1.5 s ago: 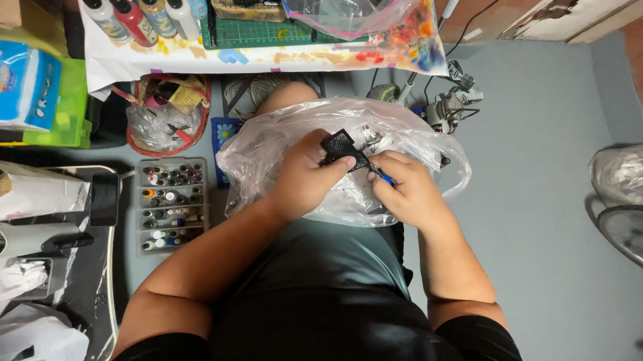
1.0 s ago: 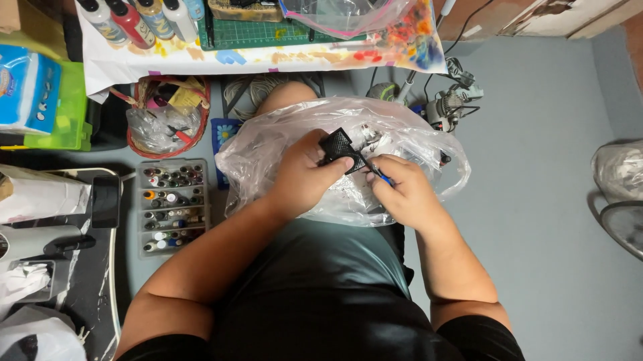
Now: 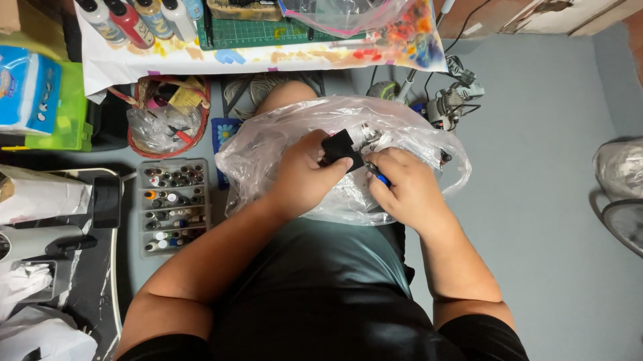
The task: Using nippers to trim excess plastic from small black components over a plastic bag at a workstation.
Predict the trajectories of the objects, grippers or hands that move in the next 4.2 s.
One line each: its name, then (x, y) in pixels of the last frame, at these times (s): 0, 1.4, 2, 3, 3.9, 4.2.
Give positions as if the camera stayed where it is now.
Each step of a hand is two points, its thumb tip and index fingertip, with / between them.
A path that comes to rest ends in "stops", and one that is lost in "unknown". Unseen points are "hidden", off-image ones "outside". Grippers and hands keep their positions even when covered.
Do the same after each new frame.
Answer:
blue-handled nippers: (380, 175) (378, 185) (391, 164) (391, 203) (389, 188) (406, 168)
black mesh-textured plastic part: (342, 150) (345, 162) (343, 152) (344, 155) (359, 167) (352, 164)
left hand: (346, 158)/(336, 150) (352, 164)/(356, 158) (341, 150)/(340, 157) (342, 153)/(345, 158) (360, 167)/(366, 159) (350, 162)/(352, 146)
right hand: (369, 174)/(366, 163) (363, 170)/(362, 176) (369, 155)/(367, 155) (376, 193)/(370, 196) (367, 179)/(372, 174) (382, 169)/(379, 163)

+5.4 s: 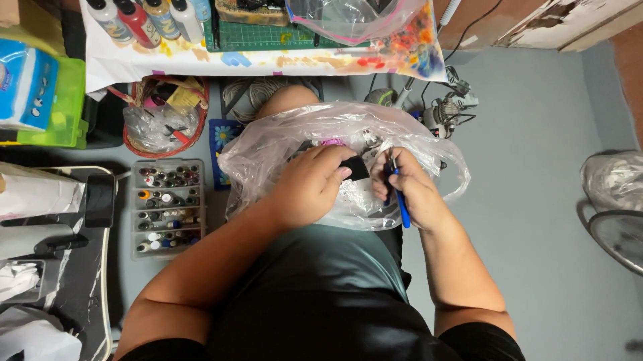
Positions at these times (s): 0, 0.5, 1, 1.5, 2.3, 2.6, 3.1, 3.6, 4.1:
blue-handled nippers: (397, 189) (377, 187) (376, 183) (378, 182) (386, 173) (404, 183) (399, 198) (407, 189) (416, 185)
black mesh-textured plastic part: (352, 167) (351, 167) (352, 169) (352, 175) (360, 182) (366, 184) (365, 185) (366, 184) (380, 180)
left hand: (349, 169)/(352, 152) (348, 168)/(351, 152) (350, 169)/(353, 153) (352, 173)/(358, 159) (356, 180)/(359, 173) (363, 176)/(363, 188) (368, 194)/(364, 207) (360, 181)/(364, 173) (363, 190)/(367, 162)
right hand: (387, 179)/(377, 164) (377, 192)/(363, 176) (378, 190)/(367, 175) (382, 181)/(364, 176) (389, 168)/(375, 160) (389, 186)/(392, 167) (381, 202)/(393, 180) (385, 189)/(402, 171) (394, 181)/(413, 165)

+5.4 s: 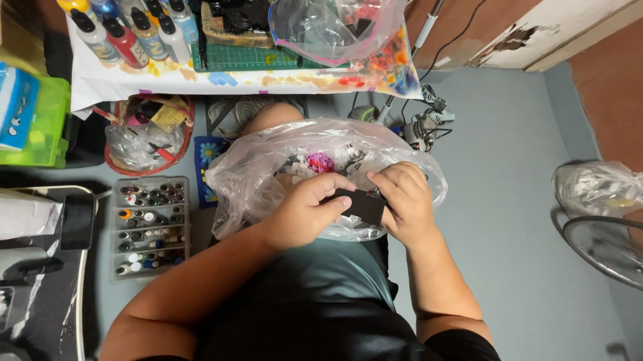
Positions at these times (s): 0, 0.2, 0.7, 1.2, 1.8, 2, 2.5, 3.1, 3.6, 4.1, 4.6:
blue-handled nippers: (380, 194) (378, 196) (378, 200) (383, 192) (387, 195) (380, 201) (365, 208) (362, 202) (376, 201) (366, 202) (368, 204)
black mesh-textured plastic part: (360, 206) (361, 209) (362, 214) (359, 214) (325, 165) (258, 34) outside hidden hidden hidden hidden
clear zip bag with pink seal: (337, 28) (337, 28) (337, 28) (337, 28) (337, 28) (337, 28) (337, 28) outside (363, 13) (381, 16) (369, 20)
left hand: (349, 198)/(360, 189) (352, 204)/(363, 194) (353, 207)/(364, 198) (354, 205)/(362, 194) (311, 166)/(314, 155) (243, 47)/(241, 25) outside (349, 19)/(358, 21) (342, 26)/(337, 34) outside/(364, 6) (354, 10)/(357, 18)
right hand: (368, 202)/(369, 173) (368, 204)/(368, 176) (372, 209)/(372, 186) (368, 187)/(364, 187) (382, 193)/(373, 175) (385, 187)/(371, 179) (371, 201)/(348, 193) (370, 196)/(350, 191) (385, 198)/(362, 191) (375, 199)/(353, 194) (376, 202)/(354, 191)

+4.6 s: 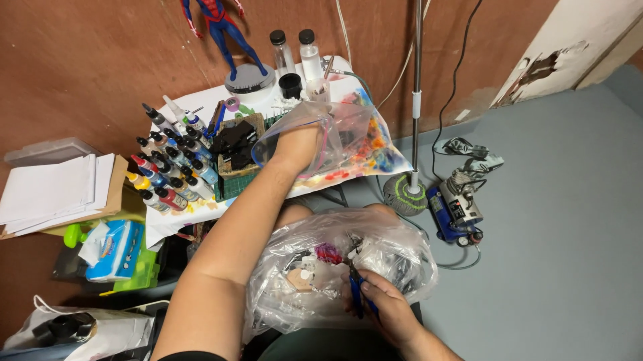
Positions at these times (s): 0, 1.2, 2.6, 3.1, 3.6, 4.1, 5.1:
blue-handled nippers: (358, 288) (342, 277) (354, 260) (349, 260) (343, 272) (342, 275) (340, 277)
black embossed plastic part: hidden (306, 274) (278, 260) (270, 272) (262, 284) (290, 268) (304, 266)
translucent plastic bag of scraps: (339, 269) (339, 269) (324, 260) (322, 260) (312, 268) (319, 273) (303, 278)
clear zip bag with pink seal: (316, 137) (262, 177) stops
left hand: (311, 131)/(316, 135) (301, 281)/(306, 271) (263, 263)/(279, 261) (261, 287)/(264, 287) (264, 290)/(262, 300) (286, 275)/(293, 248) (300, 267)/(304, 263)
right hand: (363, 285)/(344, 277) (339, 277)/(330, 269) (348, 264)/(344, 248) (344, 269)/(339, 251) (335, 281)/(325, 258) (335, 285)/(324, 265) (334, 282)/(329, 266)

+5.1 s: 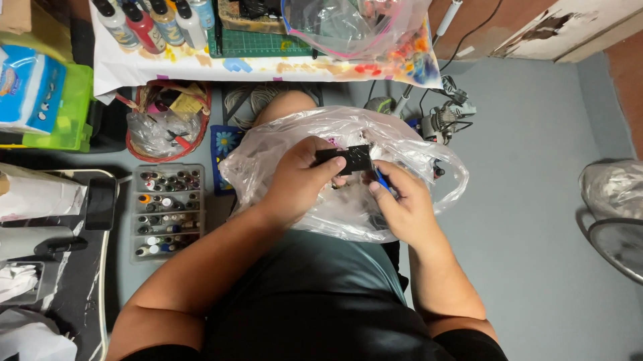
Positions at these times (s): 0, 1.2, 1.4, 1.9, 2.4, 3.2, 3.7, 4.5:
black embossed plastic part: (345, 159) (342, 165) (341, 162) (342, 161) (340, 162) (339, 172) (345, 178) (348, 187)
left hand: (343, 160)/(342, 157) (339, 166)/(338, 164) (344, 160)/(341, 161) (344, 159)/(339, 161) (342, 161)/(338, 162) (336, 169)/(335, 167) (341, 178)/(339, 172) (339, 186)/(341, 180)
right hand: (373, 184)/(371, 166) (390, 169)/(374, 170) (373, 185)/(368, 171) (371, 183)/(368, 167) (370, 181)/(367, 168) (380, 190)/(372, 179) (374, 186)/(367, 167) (392, 180)/(371, 182)

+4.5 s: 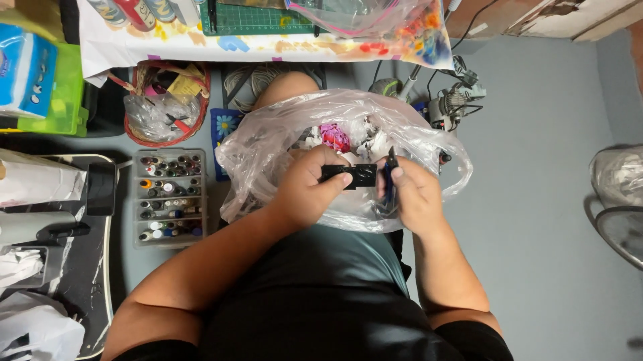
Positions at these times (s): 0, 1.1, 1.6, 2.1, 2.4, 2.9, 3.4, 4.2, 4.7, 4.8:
blue-handled nippers: (390, 176) (393, 184) (386, 185) (396, 193) (392, 195) (393, 187) (381, 180) (377, 179) (375, 184) (371, 184)
black embossed plastic part: (350, 175) (350, 178) (354, 182) (356, 185) (356, 190) (359, 195) (348, 168) (336, 156) stops
left hand: (341, 175)/(343, 169) (349, 176)/(350, 173) (351, 180)/(353, 177) (354, 184)/(362, 169) (355, 188)/(363, 175) (357, 191)/(367, 182) (354, 172)/(347, 146) (346, 163)/(341, 154) (349, 166)/(344, 158) (350, 166)/(345, 158)
right hand: (396, 169)/(375, 170) (386, 182)/(379, 160) (382, 187)/(381, 163) (389, 194)/(385, 161) (386, 198)/(383, 167) (398, 182)/(380, 190) (371, 178)/(368, 173) (368, 178)/(363, 163) (370, 185)/(357, 177) (372, 186)/(357, 183)

